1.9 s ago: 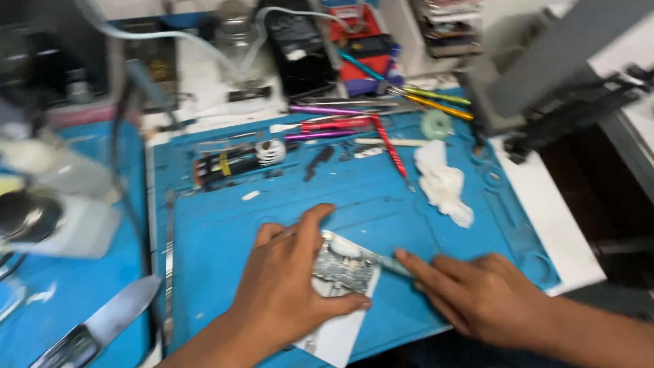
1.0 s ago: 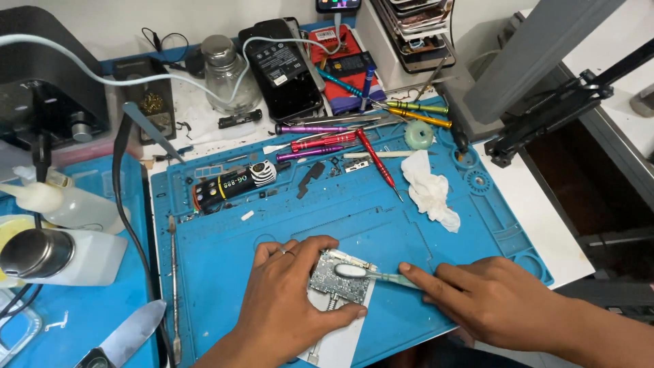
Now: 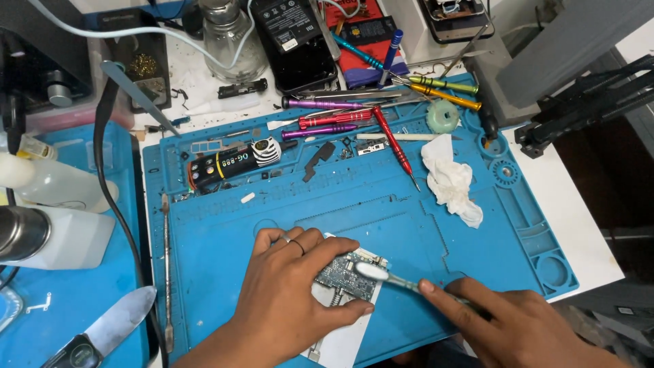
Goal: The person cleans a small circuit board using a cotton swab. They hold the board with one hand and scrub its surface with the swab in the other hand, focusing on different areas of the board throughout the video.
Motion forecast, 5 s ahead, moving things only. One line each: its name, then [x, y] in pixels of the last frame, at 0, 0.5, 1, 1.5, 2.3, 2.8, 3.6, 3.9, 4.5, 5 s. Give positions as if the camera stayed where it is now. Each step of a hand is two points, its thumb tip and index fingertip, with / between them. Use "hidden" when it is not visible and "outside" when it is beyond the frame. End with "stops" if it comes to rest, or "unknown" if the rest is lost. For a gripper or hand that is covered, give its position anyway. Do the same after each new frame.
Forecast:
toothbrush with white head and grey-green handle: [409, 285] [412, 278] [389, 293] [387, 290] [381, 272] [411, 277] [428, 289] [398, 281] [422, 291] [372, 279]
left hand: [371, 310]/[356, 249] [370, 301]/[353, 236] stops
right hand: [457, 324]/[424, 286] [450, 317]/[424, 278] [430, 325]/[400, 289] [431, 330]/[398, 287] [429, 299]/[388, 266] [462, 310]/[421, 271] [487, 314]/[441, 283] [449, 311]/[407, 278] [480, 315]/[434, 284] [416, 303]/[381, 275]

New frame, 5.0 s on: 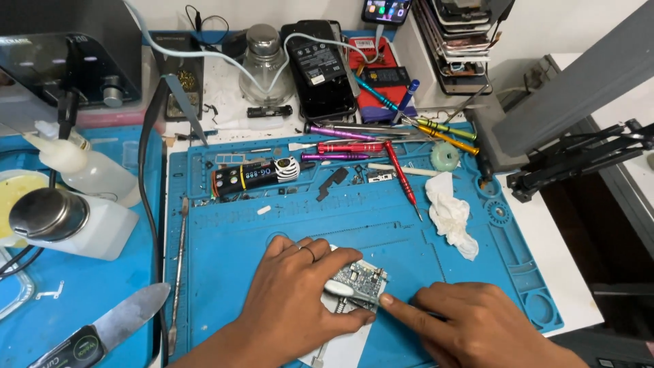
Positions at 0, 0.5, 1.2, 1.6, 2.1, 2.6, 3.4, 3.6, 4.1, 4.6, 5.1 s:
toothbrush with white head and grey-green handle: [374, 301] [401, 289] [400, 318] [407, 291] [399, 318] [407, 295] [421, 267] [397, 321] [392, 318] [385, 283] [375, 301]
left hand: [372, 318]/[360, 257] [372, 320]/[360, 258] [371, 320]/[360, 258] [371, 320]/[360, 260] [369, 318]/[360, 260] [369, 318]/[357, 257] [368, 316]/[356, 255] [358, 321]/[358, 256] [366, 320]/[357, 257] [373, 319]/[357, 249] [372, 322]/[347, 231]
right hand: [414, 327]/[384, 296] [444, 322]/[412, 287] [437, 352]/[410, 314] [443, 328]/[418, 290] [435, 351]/[405, 314] [441, 333]/[418, 295] [443, 309]/[432, 267] [432, 352]/[403, 316] [425, 348]/[402, 313] [417, 319]/[397, 284] [411, 331]/[384, 301]

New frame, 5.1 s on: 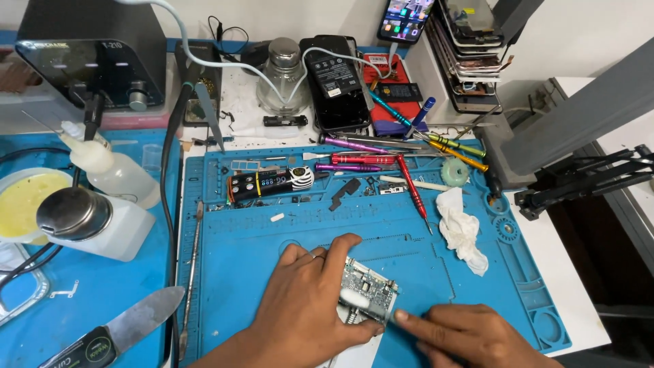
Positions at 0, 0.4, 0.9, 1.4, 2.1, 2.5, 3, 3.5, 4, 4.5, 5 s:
toothbrush with white head and grey-green handle: [386, 314] [394, 287] [385, 308] [393, 290] [396, 297] [388, 290] [390, 294] [405, 313] [416, 332] [425, 338] [408, 331]
right hand: [421, 345]/[396, 314] [426, 330]/[403, 289] [418, 343]/[393, 308] [423, 331]/[401, 291] [430, 333]/[402, 295] [418, 326]/[392, 288] [422, 332]/[397, 294] [443, 347]/[404, 309] outside/[417, 326] outside/[427, 338] outside/[409, 327]

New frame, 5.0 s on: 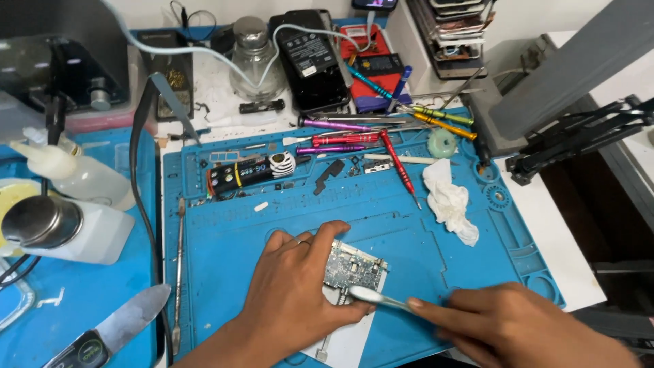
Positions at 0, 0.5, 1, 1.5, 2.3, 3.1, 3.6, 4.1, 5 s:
toothbrush with white head and grey-green handle: [401, 306] [377, 292] [384, 295] [382, 293] [397, 303] [366, 290] [383, 297] [403, 276] [404, 277]
right hand: [443, 341]/[401, 302] [420, 324]/[381, 292] [427, 324]/[384, 292] [425, 322]/[384, 291] [444, 334]/[398, 302] [404, 316]/[372, 289] [425, 323]/[391, 294] [442, 307]/[411, 273] [442, 310]/[412, 274]

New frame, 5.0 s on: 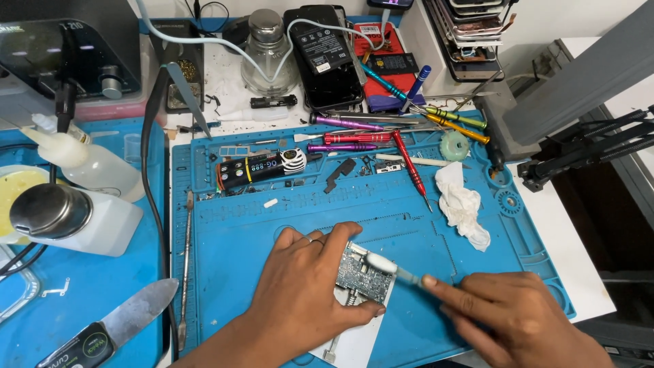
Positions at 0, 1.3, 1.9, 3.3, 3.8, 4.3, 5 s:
toothbrush with white head and grey-green handle: [414, 280] [409, 287] [402, 315] [424, 254] [420, 273] [398, 297] [415, 267]
left hand: [380, 313]/[358, 231] [381, 312]/[361, 256] [374, 324]/[359, 257] [379, 317]/[353, 261] stops
right hand: [451, 315]/[423, 277] [446, 317]/[415, 281] [440, 343]/[409, 312] [457, 295]/[436, 258] [455, 308]/[431, 271] [439, 319]/[410, 293] [455, 304]/[429, 268]

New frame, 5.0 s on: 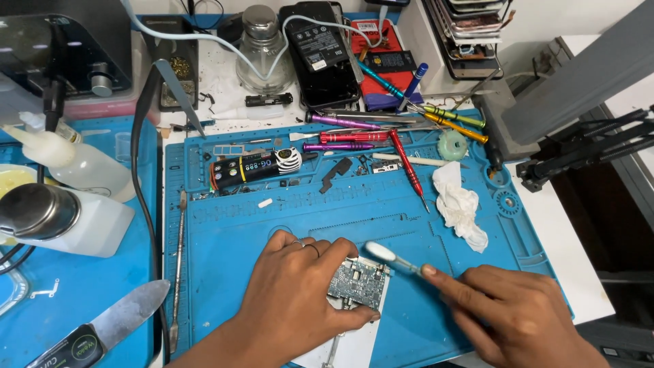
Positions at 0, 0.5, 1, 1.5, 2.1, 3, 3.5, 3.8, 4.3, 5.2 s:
toothbrush with white head and grey-green handle: [413, 268] [401, 291] [410, 286] [409, 302] [410, 299] [414, 302] [413, 283] [402, 299] [407, 293] [384, 278]
right hand: [453, 306]/[427, 270] [437, 318]/[409, 286] [447, 316]/[419, 281] [443, 325]/[415, 296] [446, 325]/[419, 292] [447, 330]/[426, 299] [448, 314]/[420, 280] [435, 325]/[408, 292] [443, 320]/[418, 290] [421, 305]/[392, 275]

